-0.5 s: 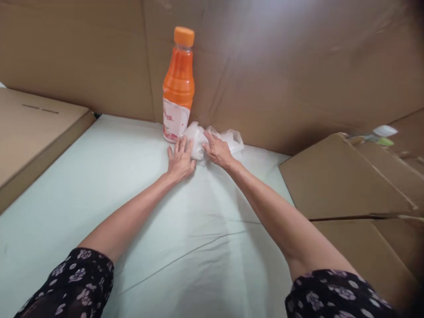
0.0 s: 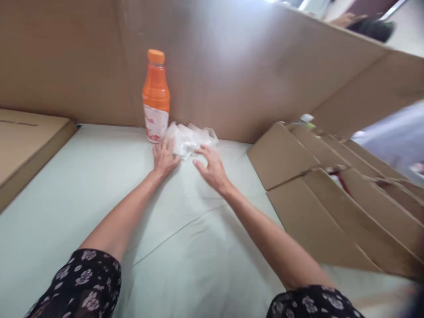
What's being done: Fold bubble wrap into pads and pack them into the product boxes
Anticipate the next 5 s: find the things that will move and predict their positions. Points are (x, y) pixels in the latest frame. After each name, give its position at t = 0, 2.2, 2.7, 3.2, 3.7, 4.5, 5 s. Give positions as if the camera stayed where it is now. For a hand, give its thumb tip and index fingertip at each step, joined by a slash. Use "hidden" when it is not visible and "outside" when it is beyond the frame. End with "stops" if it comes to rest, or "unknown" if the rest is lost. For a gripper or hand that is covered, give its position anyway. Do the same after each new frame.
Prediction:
cardboard box with snack bags: (325, 219) (144, 189) (106, 166) (110, 167) (105, 166) (116, 158) (125, 139)
long bubble wrap strip: (184, 141) (179, 137) (179, 137) (179, 137) (177, 134) (222, 196) (222, 196)
left hand: (176, 156)/(172, 139) (121, 222)/(113, 214) (100, 197)/(85, 191) (99, 199)/(87, 194) (95, 201)/(86, 196) (104, 191)/(92, 183) (117, 169)/(105, 163)
right hand: (194, 163)/(193, 153) (200, 223)/(192, 198) (189, 153)/(190, 142) (248, 168)/(248, 165) (180, 144)/(172, 142) (161, 187)/(162, 168) (177, 166)/(168, 155)

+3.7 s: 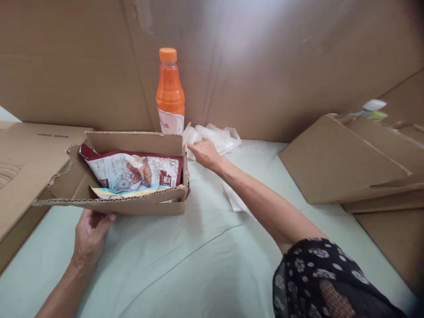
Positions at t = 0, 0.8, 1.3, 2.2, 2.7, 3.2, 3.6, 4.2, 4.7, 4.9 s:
cardboard box with snack bags: (123, 177) (131, 171) (141, 148) stops
long bubble wrap strip: (194, 139) (250, 216) (250, 216) (231, 243) (191, 230) (188, 253) (181, 270) (186, 279) (205, 237) (205, 237)
small bubble wrap sheet: (235, 198) (235, 198) (235, 198) (235, 198) (241, 192) (249, 170) stops
left hand: (114, 211)/(106, 205) (121, 202)/(111, 194) (134, 179)/(123, 172) (189, 259)/(175, 206) (185, 245)/(188, 237) (185, 280)/(190, 266) outside/(179, 309) outside (178, 305)/(177, 296) (185, 260)/(192, 244)
right hand: (197, 150)/(189, 148) (177, 201)/(178, 179) (194, 174)/(185, 162) (246, 228)/(245, 236) (253, 210)/(246, 201) (197, 237)/(186, 234) (211, 220)/(201, 206) (206, 195)/(206, 186) (215, 174)/(215, 160) (203, 187)/(200, 170)

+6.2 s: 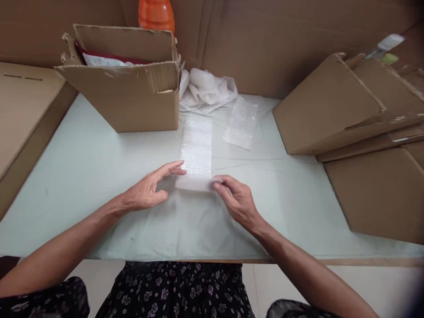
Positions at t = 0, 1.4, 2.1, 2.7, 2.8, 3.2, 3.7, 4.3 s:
cardboard box with snack bags: (129, 81) (129, 81) (129, 81) (129, 81) (129, 81) (129, 81) (132, 79) (125, 72)
long bubble wrap strip: (196, 159) (188, 167) (186, 186) (182, 182) (182, 185) (195, 179) (134, 26) hidden
left hand: (170, 190)/(184, 162) (178, 192)/(181, 176) (176, 198)/(183, 179) (174, 186)/(165, 165) (177, 188)/(169, 165) (141, 129)/(132, 91) (116, 114)/(123, 92) (88, 88)/(49, 48)
right hand: (213, 182)/(208, 183) (201, 196)/(194, 191) (197, 200)/(191, 190) (193, 189)/(188, 181) (190, 195)/(187, 181) (199, 181)/(197, 183) (153, 39)/(159, 45) (187, 28)/(184, 36)

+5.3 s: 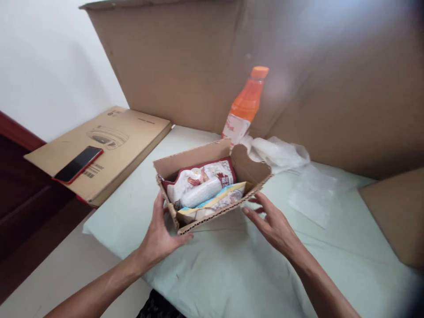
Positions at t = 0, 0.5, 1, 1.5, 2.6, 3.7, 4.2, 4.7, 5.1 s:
cardboard box with snack bags: (209, 188) (150, 139) (143, 108) (178, 122) stops
cardboard box with white carton: (394, 216) (394, 216) (394, 216) (394, 216) (394, 216) (215, 154) (215, 153) (218, 150) (224, 153)
long bubble wrap strip: hidden hidden hidden hidden hidden (281, 153) (265, 258) stops
left hand: (190, 230)/(163, 187) (152, 175)/(128, 156) (147, 131)/(121, 111) (186, 172)/(175, 153) (251, 251)/(251, 217) (206, 175)/(196, 162) (206, 175)/(193, 162) (211, 177)/(194, 159) (208, 175)/(196, 164)
right hand: (242, 204)/(242, 189) (191, 157)/(195, 138) (196, 187)/(190, 179) (186, 199)/(183, 193) unknown

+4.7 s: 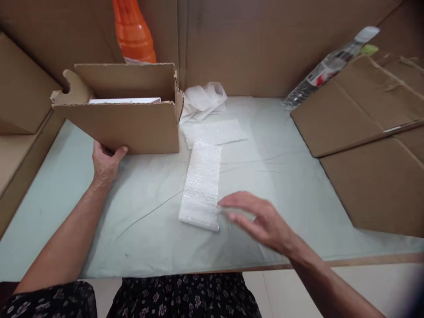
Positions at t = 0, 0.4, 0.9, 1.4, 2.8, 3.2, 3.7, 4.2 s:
cardboard box with white carton: (123, 111) (128, 112) (134, 92) (132, 97) stops
long bubble wrap strip: (201, 186) (201, 186) (201, 186) (210, 197) (210, 192) (202, 193) (202, 204) (203, 207)
left hand: (131, 146)/(109, 133) (129, 145)/(115, 138) (129, 129)/(113, 119) (202, 224)/(205, 208) (198, 215)/(201, 189) (192, 219)/(199, 209) (188, 221)/(197, 208) (189, 212)/(191, 200)
right hand: (226, 215)/(216, 209) (185, 157)/(186, 138) (180, 121)/(176, 114) (204, 171)/(199, 161) (216, 230)/(211, 221) (222, 228)/(213, 217) (219, 229)/(214, 219) (213, 224)/(212, 210)

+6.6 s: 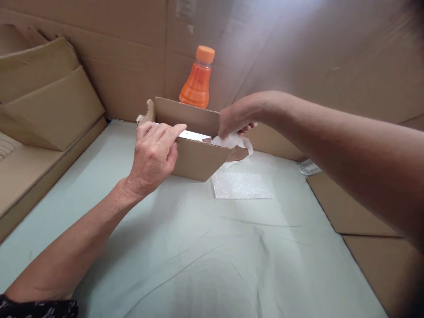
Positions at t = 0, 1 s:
left hand: (174, 141)/(188, 130) (148, 152)/(137, 133)

